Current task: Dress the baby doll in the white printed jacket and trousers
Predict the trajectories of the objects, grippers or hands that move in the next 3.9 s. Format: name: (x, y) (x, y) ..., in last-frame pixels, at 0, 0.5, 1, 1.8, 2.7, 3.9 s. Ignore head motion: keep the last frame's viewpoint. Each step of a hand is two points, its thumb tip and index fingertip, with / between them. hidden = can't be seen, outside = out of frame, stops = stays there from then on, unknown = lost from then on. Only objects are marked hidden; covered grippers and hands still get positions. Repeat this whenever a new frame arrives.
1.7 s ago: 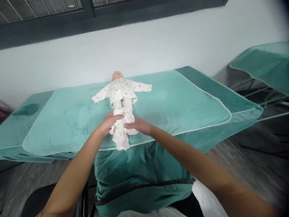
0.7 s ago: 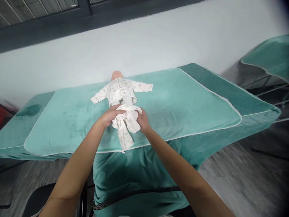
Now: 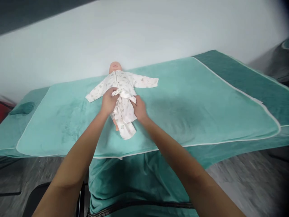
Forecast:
white printed trousers: (125, 113) (126, 112) (123, 106) (125, 106) (120, 107) (117, 130)
left hand: (118, 96)/(120, 92) (123, 96)/(124, 92) (117, 86)/(114, 87) (119, 97)/(118, 102) (117, 98)/(115, 94) (109, 130)/(106, 128)
right hand: (131, 99)/(131, 100) (137, 100)/(136, 97) (114, 92)/(116, 93) (118, 90)/(119, 90) (118, 100)/(111, 96) (113, 119)/(117, 116)

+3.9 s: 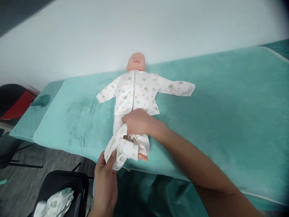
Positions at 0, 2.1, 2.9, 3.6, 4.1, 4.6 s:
white printed trousers: (126, 146) (118, 127) (124, 129) (140, 127) stops
white printed jacket: (136, 92) (136, 92) (135, 92) (138, 87) (136, 88) (135, 90)
right hand: (123, 132)/(128, 127) (121, 117)/(119, 116) (147, 92)/(151, 103) (143, 96)/(150, 94) (153, 86)/(157, 94) (183, 93)/(184, 92)

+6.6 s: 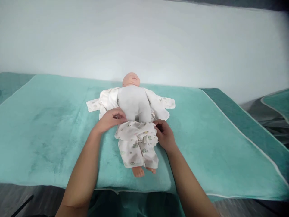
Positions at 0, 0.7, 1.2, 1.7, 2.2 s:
white printed trousers: (138, 143) (138, 136) (137, 133) (137, 133) (134, 132)
left hand: (127, 120)/(125, 120) (126, 118)/(123, 119) (121, 108)/(119, 108) (124, 126)/(126, 122) (120, 119)/(119, 113)
right hand: (152, 126)/(154, 126) (150, 110)/(153, 111) (148, 107)/(149, 110) (150, 108)/(149, 113) (150, 114)/(150, 113)

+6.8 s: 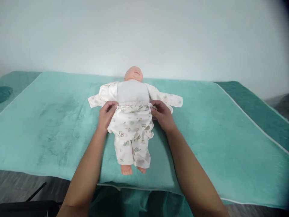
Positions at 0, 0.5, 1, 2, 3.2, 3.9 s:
white printed trousers: (132, 131) (133, 128) (136, 124) (134, 124) (140, 119) (138, 118)
baby doll: (133, 110) (133, 110) (133, 110) (133, 110) (137, 106) (136, 105)
left hand: (118, 106)/(118, 105) (119, 99)/(117, 101) (126, 93)/(123, 94) (119, 99)/(120, 100) (125, 98)/(123, 97) (122, 95)/(126, 98)
right hand: (149, 108)/(151, 106) (151, 100)/(151, 102) (148, 90)/(149, 92) (149, 100)/(149, 99) (151, 94)/(152, 96) unknown

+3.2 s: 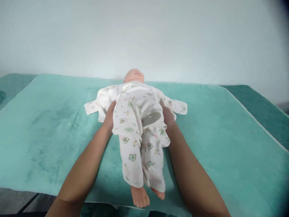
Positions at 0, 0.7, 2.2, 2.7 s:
left hand: (124, 106)/(122, 105) (121, 102)/(125, 105) (117, 98)/(118, 97) (118, 98)/(123, 95)

